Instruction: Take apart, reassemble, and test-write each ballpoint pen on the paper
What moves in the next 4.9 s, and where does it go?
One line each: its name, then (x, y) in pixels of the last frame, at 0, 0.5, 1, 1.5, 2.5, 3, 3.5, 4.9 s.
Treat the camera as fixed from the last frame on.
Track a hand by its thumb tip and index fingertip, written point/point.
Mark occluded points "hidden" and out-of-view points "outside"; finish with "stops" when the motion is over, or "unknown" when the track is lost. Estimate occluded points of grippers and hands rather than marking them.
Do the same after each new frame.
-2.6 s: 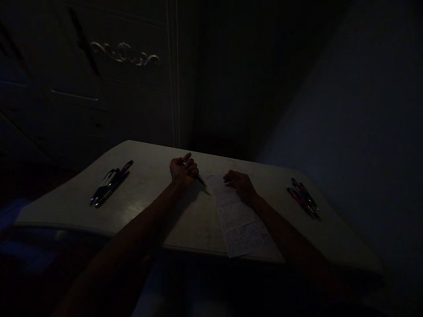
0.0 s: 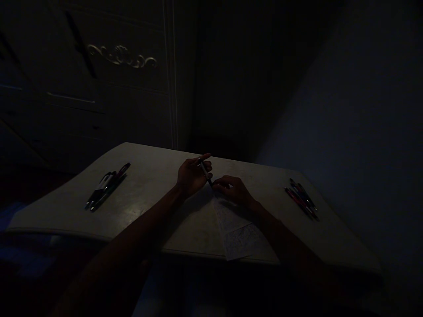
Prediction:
silver and black ballpoint pen: (207, 174) (219, 168) (245, 170) (242, 172) (228, 185) stops
left hand: (198, 159)/(208, 155) (198, 157)/(209, 155) (205, 179)/(206, 178) (206, 180)/(211, 180) (210, 187)/(211, 178) (208, 187)/(210, 175) unknown
right hand: (213, 186)/(213, 187) (218, 181)/(220, 183) (228, 172)/(231, 172) (228, 173)/(230, 175) (215, 191)/(213, 190) (214, 191)/(213, 191) (214, 189)/(212, 189) (213, 187)/(211, 186)

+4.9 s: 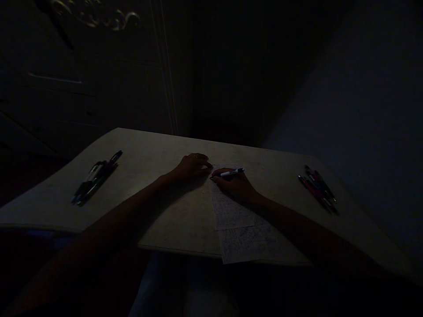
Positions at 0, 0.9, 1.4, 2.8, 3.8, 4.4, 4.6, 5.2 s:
right hand: (213, 178)/(211, 177) (214, 177)/(213, 177) (214, 178)/(213, 178) (215, 180)/(214, 180) (214, 184)/(213, 183) stops

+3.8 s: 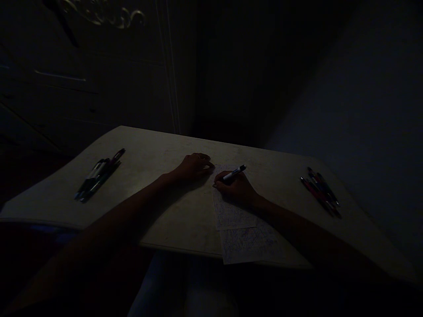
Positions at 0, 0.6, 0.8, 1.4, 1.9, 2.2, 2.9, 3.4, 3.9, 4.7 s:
silver and black ballpoint pen: (230, 176) (231, 176) (231, 176) (230, 177) (230, 177) (240, 167) (234, 177) stops
right hand: (216, 184)/(215, 183) (216, 184)/(215, 184) (216, 185)/(215, 184) (216, 187)/(215, 186) (217, 185)/(216, 185) (225, 174)/(224, 175) (218, 183)/(217, 183) (217, 184)/(216, 183) (218, 183)/(217, 183) (219, 182)/(219, 183)

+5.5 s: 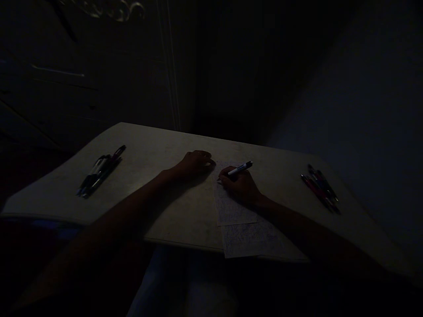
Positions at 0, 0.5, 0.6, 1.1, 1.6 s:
silver and black ballpoint pen: (235, 172) (248, 170) (246, 168) (238, 175) (239, 175)
left hand: (212, 167)/(215, 165) (211, 166)/(214, 165) (211, 166)/(214, 166) (213, 175)/(214, 166) (213, 176)/(214, 166)
right hand: (221, 177)/(221, 179) (234, 162)/(231, 155) (235, 162)/(232, 153) (223, 181)/(221, 181) (223, 182)/(221, 182)

